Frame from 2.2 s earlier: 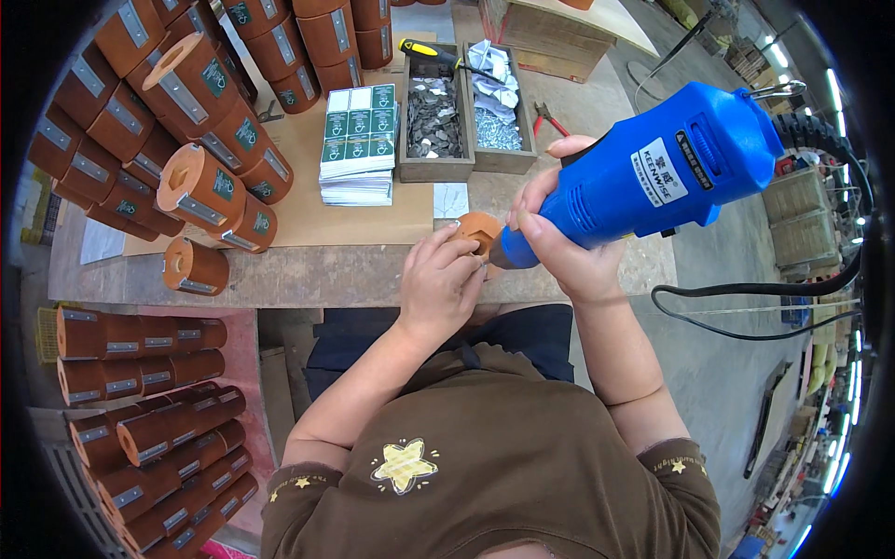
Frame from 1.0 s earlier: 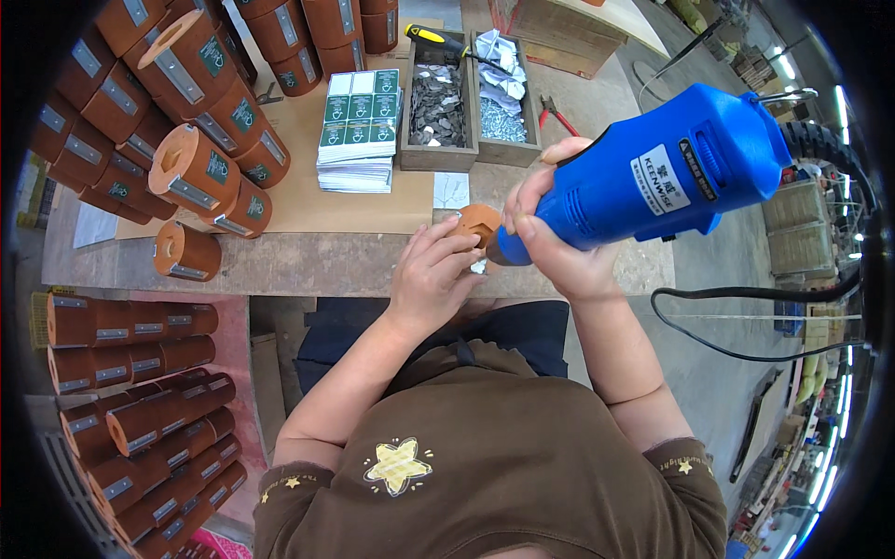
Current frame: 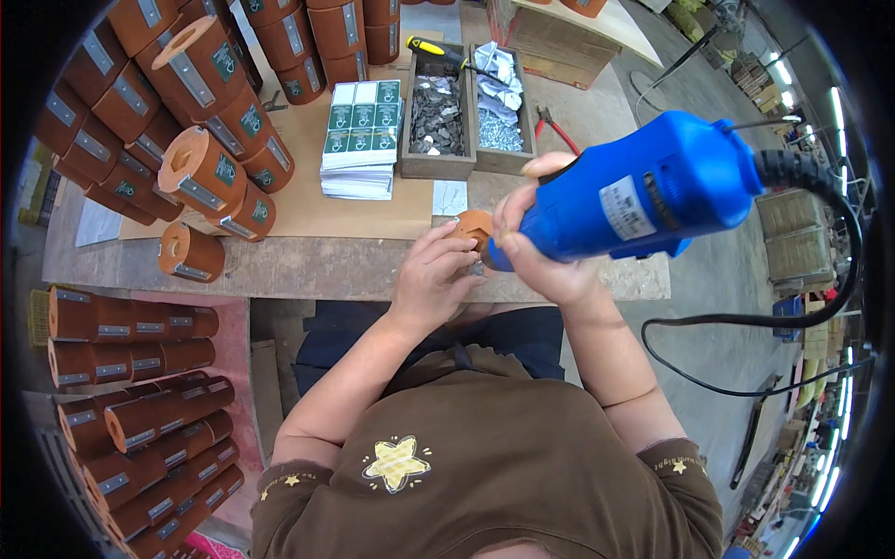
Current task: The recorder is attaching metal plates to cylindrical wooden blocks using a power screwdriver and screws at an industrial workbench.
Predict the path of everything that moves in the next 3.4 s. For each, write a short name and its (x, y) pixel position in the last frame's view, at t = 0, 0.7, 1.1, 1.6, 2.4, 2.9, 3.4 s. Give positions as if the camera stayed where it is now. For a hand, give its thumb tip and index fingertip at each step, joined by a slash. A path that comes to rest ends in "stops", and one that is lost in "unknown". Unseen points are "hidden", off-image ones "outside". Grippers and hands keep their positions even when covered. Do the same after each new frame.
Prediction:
blue electric screwdriver: (622, 198) (567, 163) (561, 139) (592, 149) (539, 119) (698, 214) (671, 227)
left hand: (476, 281)/(471, 259) (483, 281)/(465, 186) (536, 254)/(519, 162) (541, 252)/(535, 178) (532, 246)/(521, 166) (520, 281)/(513, 258) (531, 279)/(525, 269)
right hand: (498, 233)/(528, 167) (479, 234)/(500, 159) (482, 218)/(500, 139) (492, 211)/(516, 142) (493, 190)/(506, 137) (709, 216)/(714, 161) (705, 226)/(699, 186)

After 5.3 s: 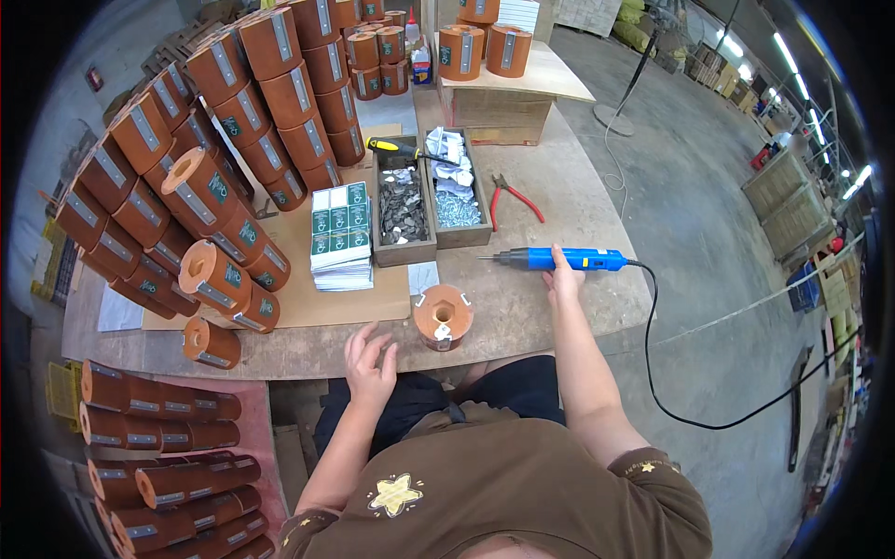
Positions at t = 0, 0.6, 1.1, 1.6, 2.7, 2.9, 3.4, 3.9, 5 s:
blue electric screwdriver: (562, 259) (552, 261) (544, 255) (546, 265) stops
orange wooden cylinder with metal strips: (443, 317) (443, 317) (443, 317) (443, 317) (441, 319) (441, 319) (444, 319) (429, 370) (365, 333)
red-handled cutting pliers: (509, 197) (509, 197) (509, 197) (506, 191) (485, 359) (482, 359) (471, 351) (478, 383) (516, 303)
left hand: (394, 346)/(389, 345) (387, 343)/(381, 344) (390, 338)/(383, 341) (392, 341)/(384, 345) (461, 352)/(417, 300) (464, 349)/(419, 299) (467, 344)/(422, 298) (426, 403)/(444, 322) (390, 390)/(346, 297)
right hand: (555, 245)/(560, 250) (544, 258)/(577, 260) (555, 242)/(577, 230) (499, 206)/(529, 192) (498, 375)/(487, 318) (497, 377)/(486, 320) (492, 371)/(484, 331) (515, 397)/(492, 356) (568, 346)/(534, 268)

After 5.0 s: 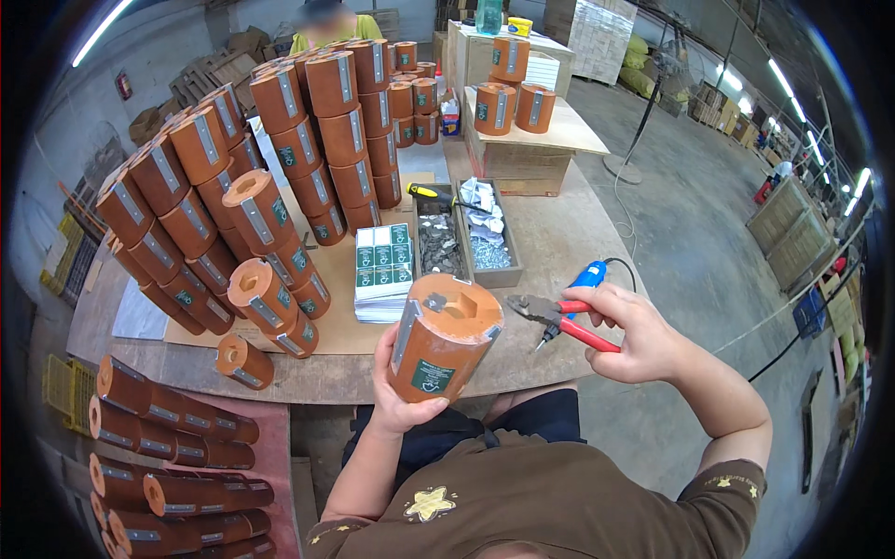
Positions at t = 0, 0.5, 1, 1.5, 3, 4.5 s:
orange wooden cylinder with metal strips: (442, 340) (452, 348) (454, 350) (446, 351) (456, 345) (418, 306)
red-handled cutting pliers: (562, 317) (527, 321) (527, 325) (531, 326) (558, 302) (527, 257)
left hand: (443, 403)/(405, 320) (453, 410)/(415, 324) (461, 409)/(414, 327) (456, 409)/(405, 330) (374, 354)/(467, 329) (418, 376)/(390, 299)
right hand: (600, 356)/(571, 293) (588, 345)/(556, 286) (592, 349)/(564, 296) (592, 344)/(567, 297) (608, 296)/(588, 266) (574, 265)/(557, 229)

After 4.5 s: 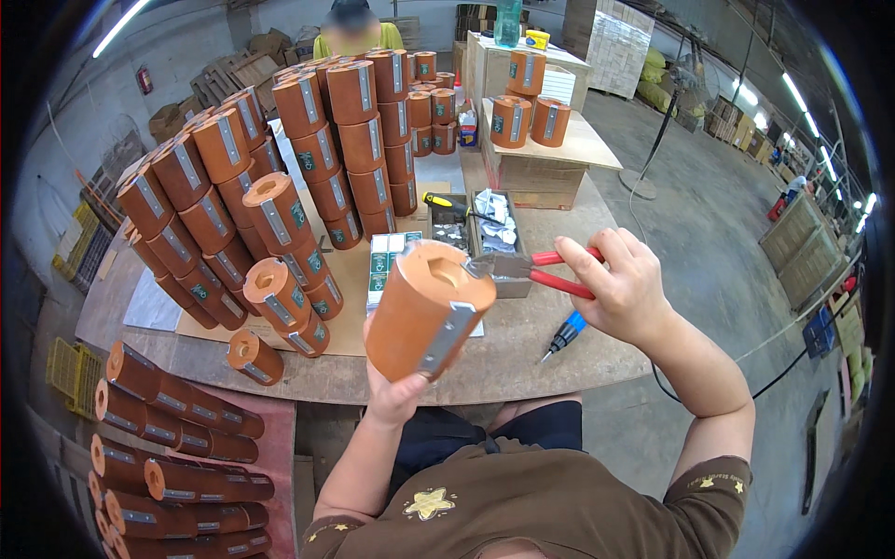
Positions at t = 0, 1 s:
orange wooden cylinder with metal strips: (427, 313) (406, 287)
red-handled cutting pliers: (533, 270) (502, 247)
left hand: (424, 380)/(400, 306) (422, 342)/(345, 281)
right hand: (579, 279)/(562, 244) (559, 279)/(540, 227)

